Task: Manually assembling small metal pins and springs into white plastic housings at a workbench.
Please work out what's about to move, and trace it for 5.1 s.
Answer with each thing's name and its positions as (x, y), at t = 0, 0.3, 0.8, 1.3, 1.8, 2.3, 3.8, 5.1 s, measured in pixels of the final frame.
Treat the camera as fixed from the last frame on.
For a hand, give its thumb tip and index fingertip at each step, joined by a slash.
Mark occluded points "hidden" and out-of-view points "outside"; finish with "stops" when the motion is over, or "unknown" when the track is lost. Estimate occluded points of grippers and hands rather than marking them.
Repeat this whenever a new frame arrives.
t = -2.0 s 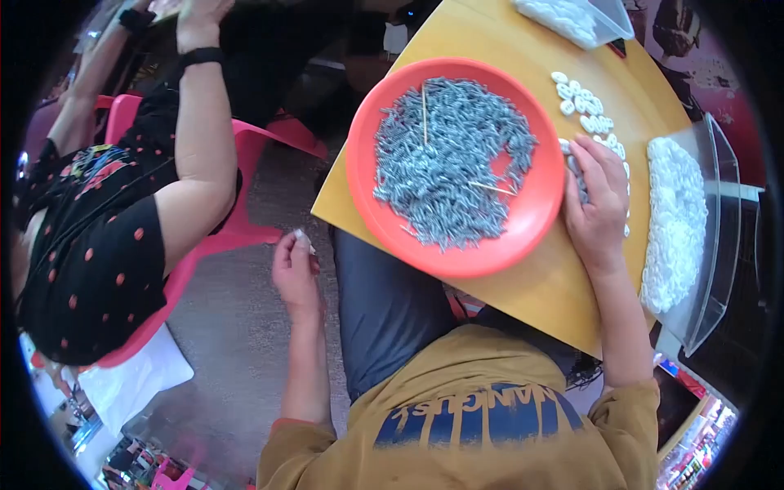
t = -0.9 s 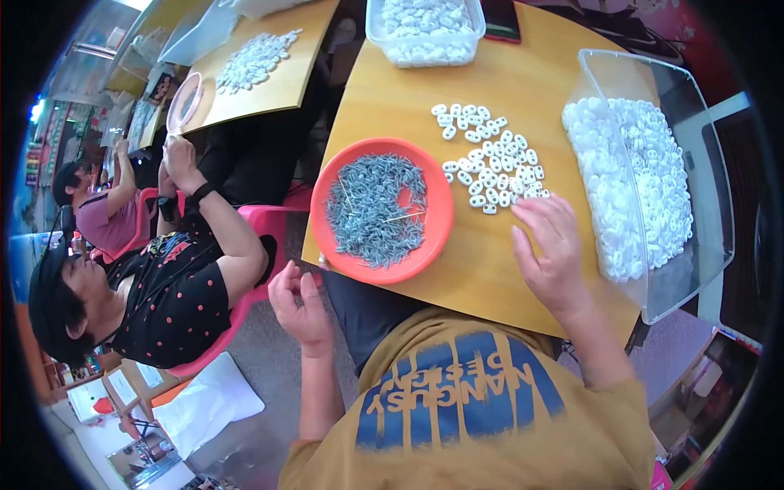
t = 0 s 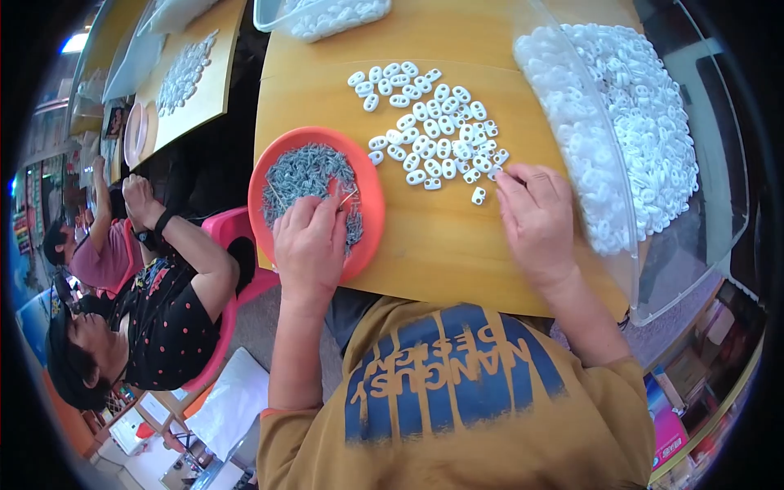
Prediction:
small white two-hole plastic insert: (495, 173) (496, 167) (496, 174) (493, 167) (513, 183) (513, 183) (504, 150) (444, 308)
left hand: (336, 216)/(333, 203) (324, 212)/(321, 200) (351, 210)/(350, 204) (419, 292)/(414, 275) (431, 267)/(422, 271) (468, 282)/(470, 281) (503, 193)/(511, 177) (431, 311)/(424, 290)
right hand: (508, 194)/(506, 176) (510, 186)/(504, 169) (509, 186)/(504, 171) (509, 183)/(503, 172) (484, 256)/(480, 241) (490, 272)/(477, 278) (513, 270)/(516, 269) (475, 307)/(452, 301)

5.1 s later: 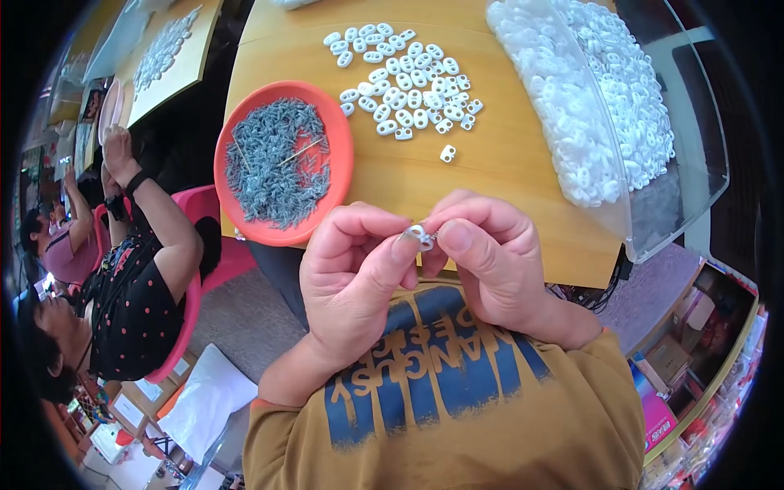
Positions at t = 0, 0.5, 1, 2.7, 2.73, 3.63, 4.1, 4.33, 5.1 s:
small white two-hole plastic insert: (420, 236) (419, 234) (413, 223) (339, 218) (337, 218) (341, 236) (347, 240) (348, 238) (347, 228)
white oval plastic housing: hidden hidden hidden hidden hidden (373, 210) (365, 221) (363, 219) (353, 216)
small metal spring: (432, 238) hidden hidden (354, 213) (353, 212) (358, 229) (358, 235) (357, 231) hidden
left hand: (405, 243)/(395, 220) (409, 243)/(399, 225) (406, 236)/(397, 221) (333, 227)/(327, 213) (332, 227)/(326, 213) (330, 234)/(329, 210) (340, 239)/(338, 219) (340, 237)/(337, 220) (340, 233)/(336, 213)
right hand: (456, 232)/(429, 229) (449, 232)/(431, 227) (435, 229)/(422, 225) (412, 125)/(416, 119) (411, 126)/(415, 119) (392, 197)/(371, 184) (383, 212)/(366, 199) (382, 216)/(364, 197) (369, 224)/(352, 203)

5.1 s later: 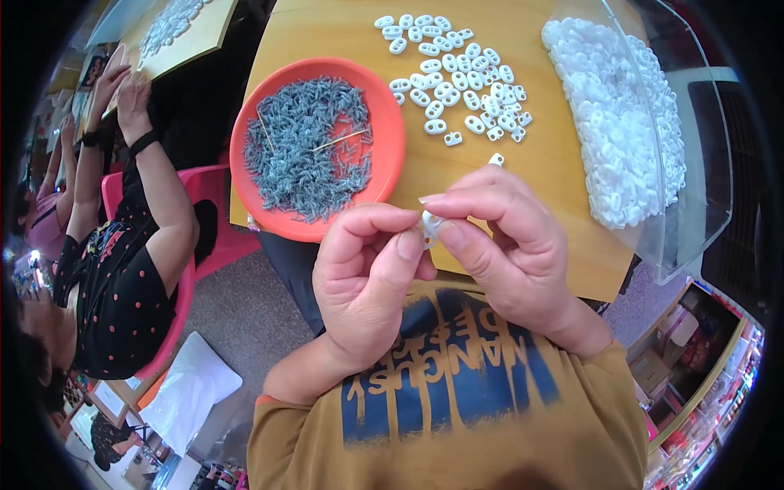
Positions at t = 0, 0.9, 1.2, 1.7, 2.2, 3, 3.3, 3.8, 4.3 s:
small white two-hole plastic insert: (424, 235) (422, 246) (424, 257) (421, 247) (459, 178) stops
white oval plastic housing: (432, 223) (439, 232) (442, 243) (450, 232) (521, 128) (550, 146) (541, 168) (508, 186) (495, 205)
wooden toothpick: (341, 138) (341, 138) (341, 138) (341, 138) (341, 138) (341, 138) (341, 138) (362, 132) (412, 192)
left hand: (408, 238)/(404, 216) (411, 260)/(399, 234) (411, 270)/(396, 243) (407, 251)/(404, 219) (451, 173)/(454, 163) (477, 197)/(482, 167) (337, 170)/(336, 155) (345, 138)/(344, 133) (389, 200)/(388, 192)
right hand: (449, 233)/(433, 208) (447, 253)/(444, 215) (445, 267)/(447, 224) (468, 254)/(456, 211) (530, 144)/(524, 126) (564, 159)/(559, 137) (554, 179)/(547, 157) (522, 196)/(516, 171) (528, 208)/(493, 181)

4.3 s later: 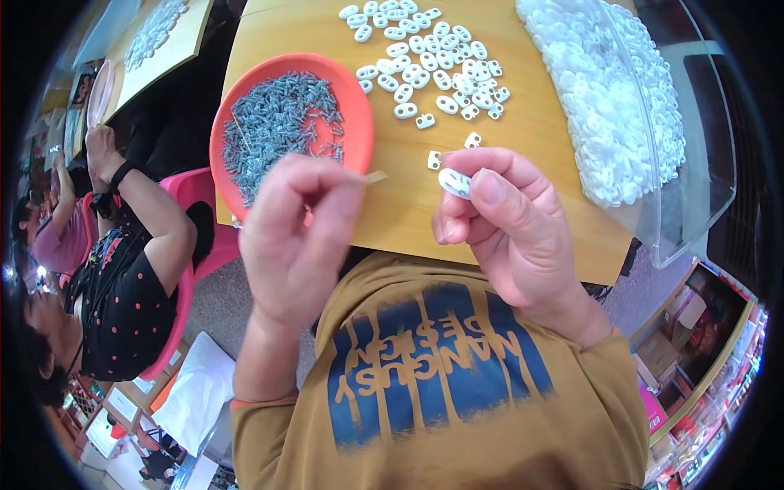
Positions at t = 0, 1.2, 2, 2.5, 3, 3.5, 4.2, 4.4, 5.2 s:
white oval plastic housing: (456, 184) (440, 211) (429, 224) (414, 243) (427, 265) (406, 277) (403, 278) (401, 278) (395, 278)
wooden toothpick: (371, 178) (423, 223) (423, 229) (373, 255) (419, 263) hidden hidden hidden hidden
left hand: (349, 187)/(346, 179) (408, 225)/(412, 216) (400, 240)/(404, 231) (388, 256)/(390, 242) (400, 268)/(402, 256) (388, 279)/(385, 268) (387, 271)/(395, 247) (384, 274)/(389, 255) (360, 266)/(358, 255)
right hand: (492, 184)/(454, 159) (453, 230)/(441, 193) (454, 226)/(419, 206) (427, 238)/(411, 227) (439, 255)/(424, 255) (424, 258)/(405, 265) (410, 259)/(404, 261) (400, 265)/(402, 259) (393, 274)/(399, 265)

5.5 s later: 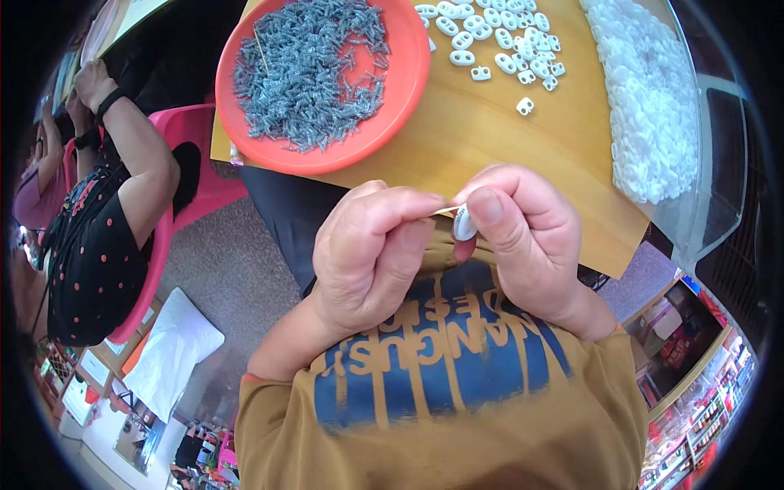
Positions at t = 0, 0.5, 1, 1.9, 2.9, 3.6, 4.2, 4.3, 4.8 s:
small white two-hole plastic insert: (524, 107) (524, 107) (524, 107) (524, 107) (524, 107) (524, 107) (539, 127) (549, 138) (542, 166)
white oval plastic housing: (464, 223) (461, 218) (464, 213) (480, 213) hidden hidden hidden hidden (584, 181)
small metal spring: hidden hidden hidden (421, 206) (519, 158) (560, 116) (561, 130) (563, 144) (542, 177)
wooden toothpick: (445, 209) (448, 218) (451, 220) (391, 205) hidden (350, 76) stops
left hand: (422, 220)/(428, 199) (429, 213)/(446, 192) (432, 204)/(444, 195) (405, 207)/(400, 194) (365, 117)/(367, 103) (498, 124)/(503, 108) (530, 131)/(517, 124) (543, 141)/(529, 136) (529, 167)/(513, 153)
right hand: (480, 201)/(461, 215) (472, 187)/(453, 210) (467, 191)/(461, 200) (485, 195)/(479, 203) (535, 154)/(522, 160) (576, 115)/(562, 120) (579, 128)/(562, 132) (583, 142)/(563, 144) (558, 178)/(538, 170)

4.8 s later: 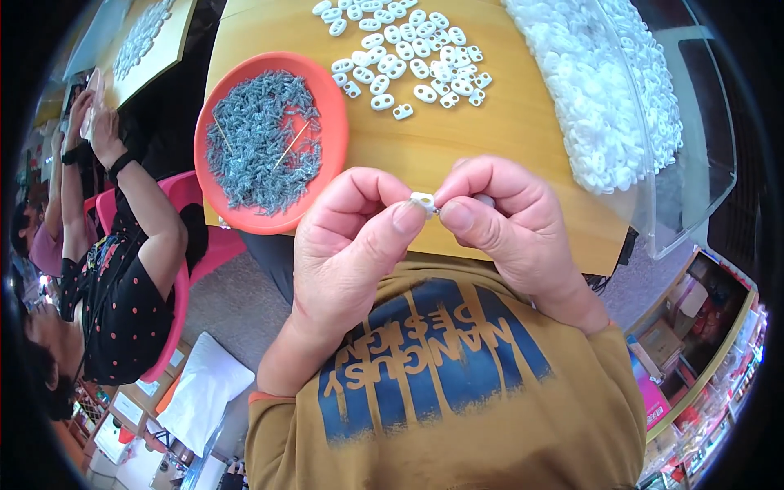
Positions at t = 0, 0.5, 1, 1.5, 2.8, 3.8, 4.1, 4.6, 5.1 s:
small white two-hole plastic insert: (423, 202) (415, 206) (407, 194) (409, 207) (407, 218) (388, 222) (395, 223) (395, 213) (383, 201)
white oval plastic housing: (485, 201) (481, 206) (477, 209) hidden (480, 223) hidden hidden (465, 214) (443, 208)
small metal spring: (436, 209) (428, 204) (421, 200) (421, 213) hidden hidden hidden hidden hidden
left hand: (412, 206)/(405, 194) (408, 216)/(401, 205) (397, 198)/(396, 198) (400, 213)/(398, 209) (396, 226)/(394, 214) (361, 206)/(380, 194) (375, 214)/(390, 195) (380, 214)/(375, 194) (366, 199)/(359, 194)
right hand: (451, 207)/(435, 203) (440, 211)/(432, 211) (433, 209)/(427, 198) (433, 217)/(433, 207) (429, 234)/(429, 219) (427, 221)/(406, 201) (419, 231)/(405, 203) (413, 230)/(403, 208) (399, 211)/(395, 215)

